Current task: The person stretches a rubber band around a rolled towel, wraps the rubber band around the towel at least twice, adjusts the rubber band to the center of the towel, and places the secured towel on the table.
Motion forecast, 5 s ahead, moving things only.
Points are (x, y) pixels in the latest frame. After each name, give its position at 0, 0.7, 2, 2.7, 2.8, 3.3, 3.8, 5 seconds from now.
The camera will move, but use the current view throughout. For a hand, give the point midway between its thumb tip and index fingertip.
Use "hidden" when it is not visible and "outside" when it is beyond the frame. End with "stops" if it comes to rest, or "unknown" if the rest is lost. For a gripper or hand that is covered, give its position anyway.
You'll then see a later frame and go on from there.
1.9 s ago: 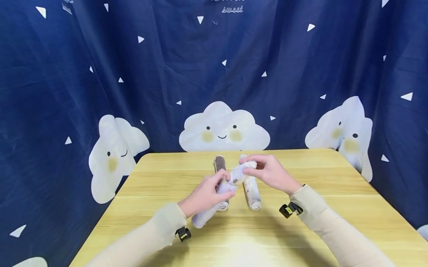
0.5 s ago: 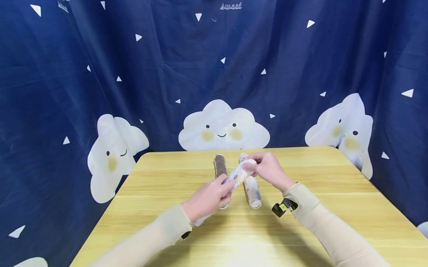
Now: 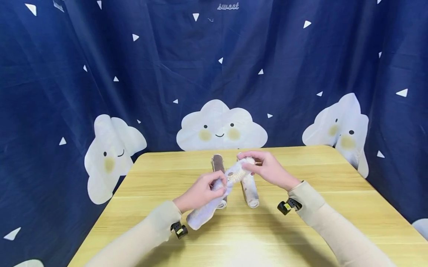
thin yellow rubber band: (225, 180) (233, 176) (226, 181) (227, 185) (228, 184) (229, 183) (231, 181) (228, 188)
left hand: (224, 189) (232, 184) (222, 191) (224, 186) (227, 187) (230, 186) (231, 186) (224, 189)

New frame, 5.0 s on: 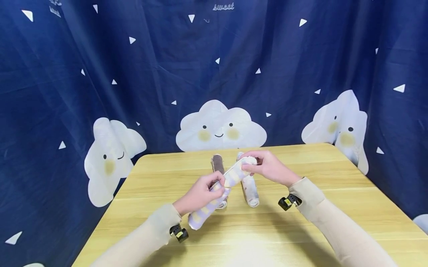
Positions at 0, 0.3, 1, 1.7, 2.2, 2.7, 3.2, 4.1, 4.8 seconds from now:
thin yellow rubber band: (227, 188) (227, 187) (228, 179) (226, 182) (224, 181) (225, 183) (226, 184) hidden hidden

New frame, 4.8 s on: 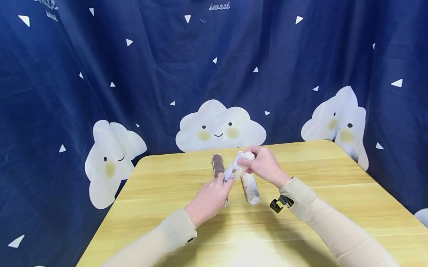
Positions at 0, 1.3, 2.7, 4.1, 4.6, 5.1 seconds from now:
lavender patterned rolled towel: (227, 181) (225, 187) (215, 185) (177, 178) (175, 182) (175, 182)
thin yellow rubber band: hidden (228, 186) (217, 183) (179, 173) (176, 177) (177, 178)
left hand: (226, 187) (230, 190) (218, 187) (178, 175) (175, 178) (175, 179)

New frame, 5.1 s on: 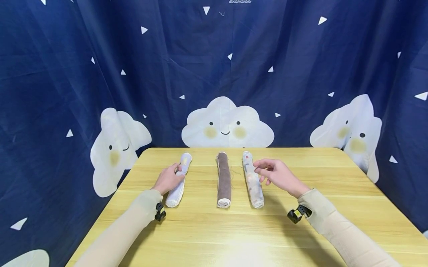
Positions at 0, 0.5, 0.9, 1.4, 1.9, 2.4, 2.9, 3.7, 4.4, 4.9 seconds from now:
left hand: (180, 175) (179, 172) (189, 169) (207, 170) (221, 169) (227, 168) (227, 170) (226, 168) (227, 168) (228, 172)
right hand: (254, 169) (258, 170) (258, 170) (259, 172) (259, 174) (258, 175) (258, 176) (262, 178) (266, 175) (271, 174)

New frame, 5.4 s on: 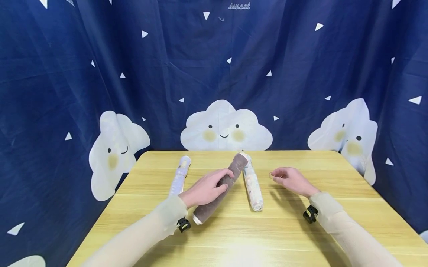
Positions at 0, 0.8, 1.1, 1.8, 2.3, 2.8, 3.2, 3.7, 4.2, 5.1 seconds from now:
brown rolled towel: (222, 188) (221, 194) (221, 195) stops
thin yellow rubber band: (273, 176) (272, 175) (272, 176) (274, 178) (274, 183) (275, 186) (274, 189) (273, 181) (274, 175) (277, 181)
left hand: (229, 181) (228, 190) (229, 190) (227, 186) stops
right hand: (271, 177) (274, 182) (273, 181) (275, 177) (276, 187) (279, 188) (274, 186) (273, 177) (274, 171) (277, 177)

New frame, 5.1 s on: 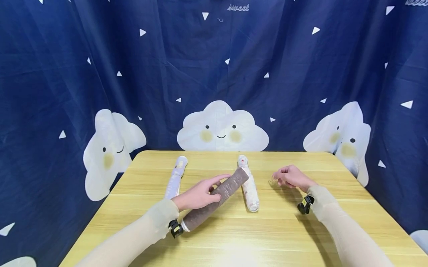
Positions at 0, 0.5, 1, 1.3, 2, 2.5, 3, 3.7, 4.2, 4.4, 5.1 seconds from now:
brown rolled towel: (217, 198) (218, 197) (217, 197) (217, 197) (219, 199) (220, 199) (220, 201) (218, 194) (215, 192) (215, 191) (211, 190)
thin yellow rubber band: (273, 182) (274, 171) (266, 170) (263, 169) (254, 173) (246, 174) (242, 178) (235, 174) (232, 174) stops
left hand: (224, 186) (224, 185) (223, 186) (223, 186) (225, 188) (228, 190) (228, 192) (226, 182) (223, 178) (223, 177) (220, 176)
right hand: (274, 177) (272, 169) (265, 169) (263, 167) (254, 173) (243, 174) (240, 176) (233, 173) stops

